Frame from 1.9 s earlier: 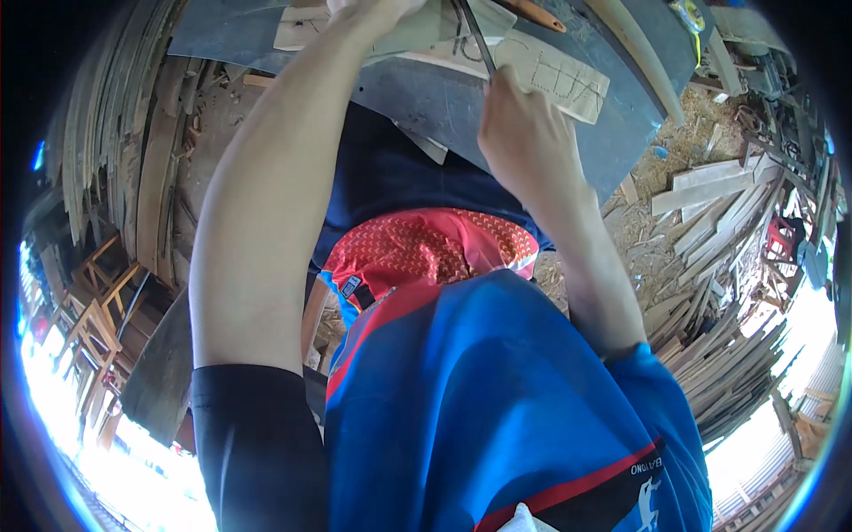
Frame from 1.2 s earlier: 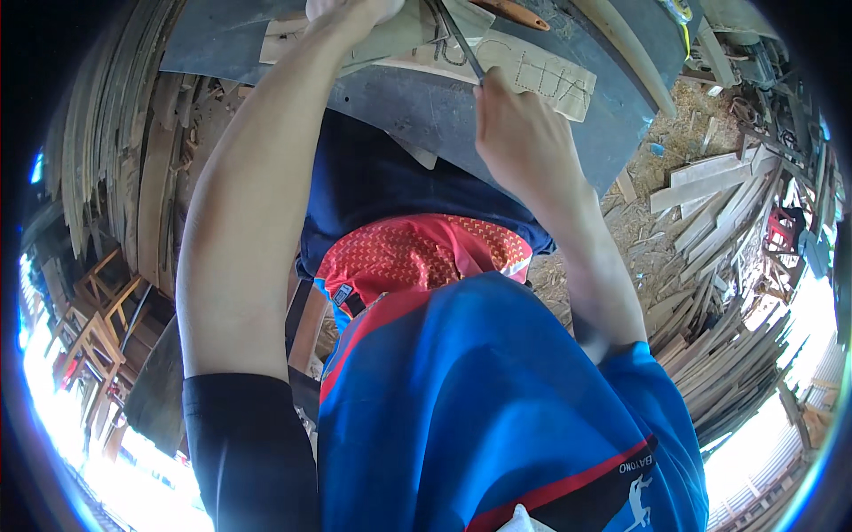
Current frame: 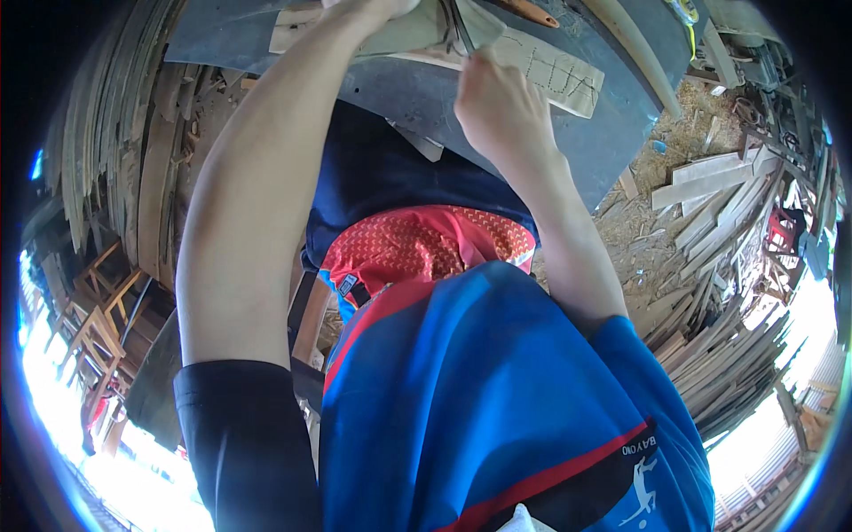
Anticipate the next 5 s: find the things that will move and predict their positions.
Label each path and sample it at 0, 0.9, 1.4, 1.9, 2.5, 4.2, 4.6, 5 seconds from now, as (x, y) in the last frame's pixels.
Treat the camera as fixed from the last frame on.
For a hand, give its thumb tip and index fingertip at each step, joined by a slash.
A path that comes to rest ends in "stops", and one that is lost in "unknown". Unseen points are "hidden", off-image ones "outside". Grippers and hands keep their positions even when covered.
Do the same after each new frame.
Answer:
flat shaped wooden workpiece with grooves: (421, 27) (419, 23) (414, 24) (408, 31) (402, 24) (423, 17) (425, 23) (416, 23)
long narrow saw with black handle: (461, 27) (460, 29) (468, 52) (460, 43) (438, 28) (470, 36) (482, 58) (449, 32)
right hand: (467, 79)/(481, 75) (463, 77)/(478, 78) (482, 119)/(489, 115) (467, 89)/(477, 93) (448, 84)/(460, 86) (486, 83)/(501, 103) (486, 119)/(494, 117) (436, 86)/(453, 90)

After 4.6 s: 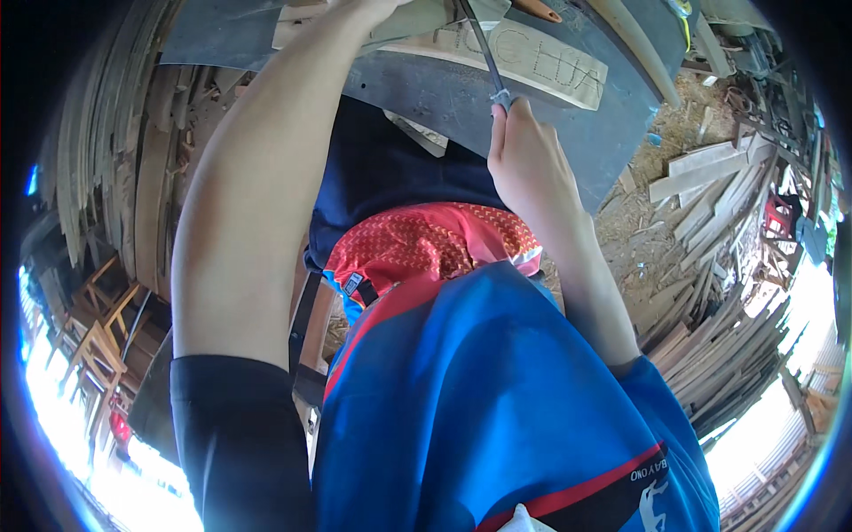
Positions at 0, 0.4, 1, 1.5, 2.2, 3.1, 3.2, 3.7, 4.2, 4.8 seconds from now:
flat shaped wooden workpiece with grooves: (426, 16) (417, 16) outside (430, 14) (421, 24) (291, 98) (288, 111) (317, 103) (318, 106) (306, 108)
long narrow saw with black handle: (485, 51) (453, 25) (488, 66) (512, 46) (494, 41) (584, 19) (570, 3) (592, 22) stops
paintbrush with orange handle: (522, 4) (522, 4) (522, 4) (522, 4) (522, 4) (522, 4) (522, 4) outside outside (667, 76)
left hand: outside outside outside outside (422, 35)/(398, 5) (253, 93)/(265, 88) (250, 111)/(263, 105) (281, 98)/(290, 96) (278, 101)/(286, 94) (266, 107)/(272, 103)
right hand: (492, 110)/(499, 108) (442, 77)/(458, 81) (503, 130)/(509, 148) (545, 113)/(550, 139) (517, 130)/(523, 142) (637, 58)/(637, 51) (607, 25)/(611, 16) (519, 7)/outside outside (668, 59)/(658, 62)

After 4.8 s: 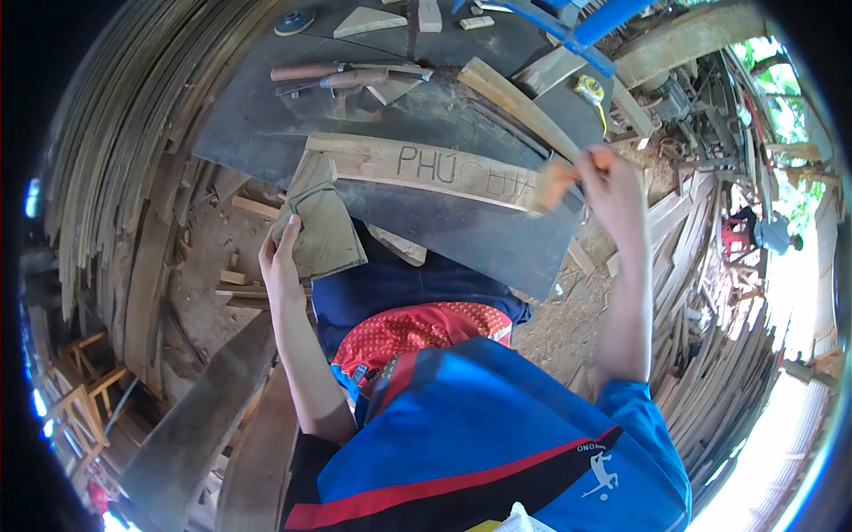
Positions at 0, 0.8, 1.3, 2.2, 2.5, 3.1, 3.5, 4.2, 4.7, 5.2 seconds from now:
flat shaped wooden workpiece with grooves: (321, 223) (262, 225) (255, 227) (280, 241) (273, 232) (264, 238) (227, 252) (224, 228) (234, 238) (230, 244)
paintbrush with orange handle: (564, 177) (529, 166) (392, 208) (385, 101) (389, 115) (425, 128) (265, 123) (289, 127) (339, 115) (277, 144)
left hand: (293, 217)/(293, 215) (235, 225)/(235, 225) (232, 229)/(231, 222) (258, 248)/(261, 242) (246, 240)/(251, 234) (237, 247)/(246, 238) (204, 268)/(214, 253) (208, 243)/(203, 228) (210, 255)/(218, 240) (205, 261)/(214, 246)
right hand: (577, 157)/(573, 161) (533, 170)/(526, 172) (400, 209)/(398, 206) (408, 114)/(401, 103) (407, 127)/(400, 120) (430, 120)/(432, 128) (264, 116)/(258, 120) (294, 117)/(294, 119) (342, 110)/(339, 120) (291, 127)/(289, 133)

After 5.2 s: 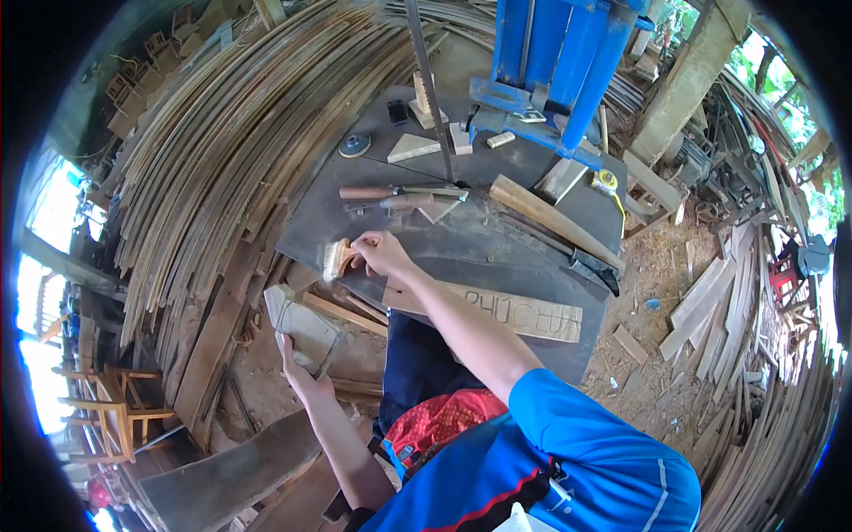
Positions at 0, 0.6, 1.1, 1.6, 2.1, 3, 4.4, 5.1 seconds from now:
flat shaped wooden workpiece with grooves: (304, 330) (290, 341) (285, 355) (289, 343) (292, 328) (301, 340) (288, 356) (292, 342)
paintbrush with orange handle: (346, 254) (312, 227) (300, 247) (350, 239) (383, 248) (378, 231) (306, 262) (448, 243)
left hand: (281, 338)/(289, 329) (268, 348)/(277, 337) (268, 361)/(272, 350) (269, 350)/(277, 341) (278, 346)/(279, 340) (281, 348)/(290, 342) (271, 364)/(279, 355) (275, 349)/(282, 343)
right hand: (358, 241)/(356, 245) (314, 222)/(314, 227) (307, 235)/(308, 239) (353, 236)/(357, 236) (383, 252)/(382, 243) (386, 224)/(382, 230) (308, 252)/(310, 258) (473, 235)/(461, 236)

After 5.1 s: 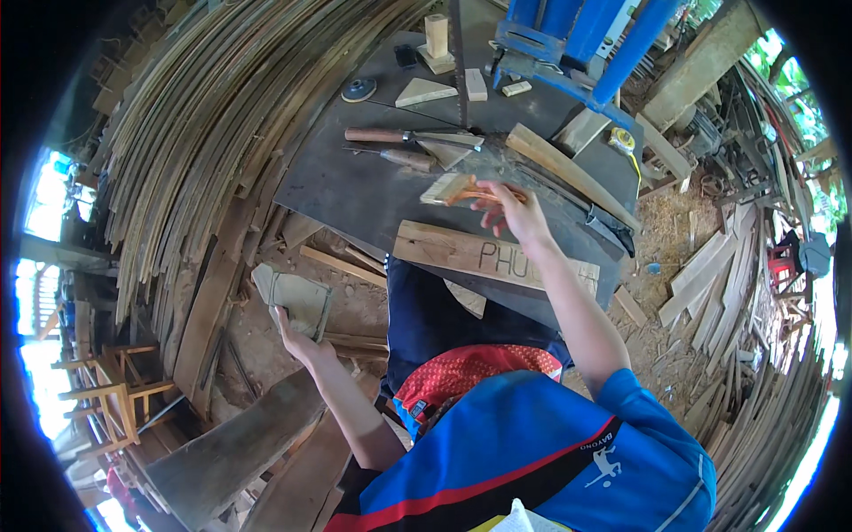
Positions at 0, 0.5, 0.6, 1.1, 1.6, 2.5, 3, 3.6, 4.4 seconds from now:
paintbrush with orange handle: (465, 190) (393, 201) (405, 188) (399, 184) (352, 195) (418, 180) (417, 163) (417, 174) (530, 182)
chisel with pale wooden handle: (395, 156) (395, 156) (395, 156) (366, 160) (326, 171) (324, 191) stops
right hand: (492, 183)/(478, 184) (416, 188)/(403, 193) (434, 175)/(418, 180) (429, 165)/(413, 176) (355, 194)/(353, 194) (436, 178)/(427, 179) (424, 153)/(419, 160) (423, 185)/(425, 178) (537, 191)/(533, 185)

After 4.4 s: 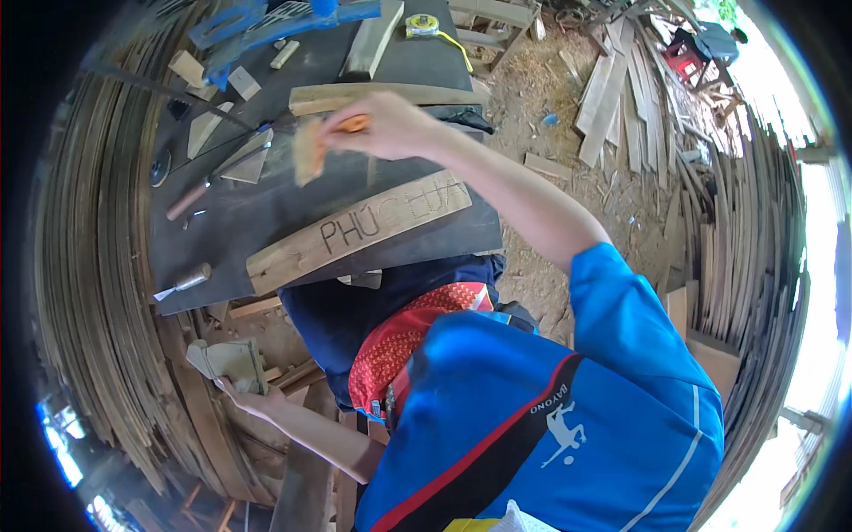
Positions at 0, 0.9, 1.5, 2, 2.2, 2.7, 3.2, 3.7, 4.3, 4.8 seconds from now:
flat shaped wooden workpiece with grooves: (230, 364) (227, 342) (226, 351) (227, 362) (232, 356) (226, 362) (232, 355) (227, 352) (235, 351) (237, 349)
paintbrush with orange handle: (324, 141) (454, 165) (353, 171) (270, 170) (265, 165) (238, 200) (318, 164) (264, 149) (242, 160) (266, 150)
long file with reddish-brown handle: (210, 180) (210, 180) (210, 180) (210, 180) (210, 180) (210, 180) (210, 180) (210, 180) (184, 183) (171, 189)
small triangular wood offcut: (248, 164) (248, 164) (248, 164) (248, 164) (248, 164) (248, 164) (248, 164) (248, 164) (216, 166) (200, 164)
left hand: (219, 380)/(218, 376) (213, 358)/(216, 352) (215, 369)/(216, 357) (215, 381)/(217, 369) (218, 377)/(220, 365) (216, 381)/(219, 367) (220, 375)/(221, 364) (213, 370)/(216, 357) (220, 371)/(222, 361) (223, 371)/(227, 361)
right hand: (333, 145)/(331, 140) (469, 169)/(468, 160) (365, 172)/(360, 169) (273, 169)/(276, 164) (267, 166)/(270, 159) (240, 201)/(238, 195) (329, 166)/(327, 158) (270, 150)/(271, 148) (242, 151)/(247, 152) (252, 145)/(261, 141)

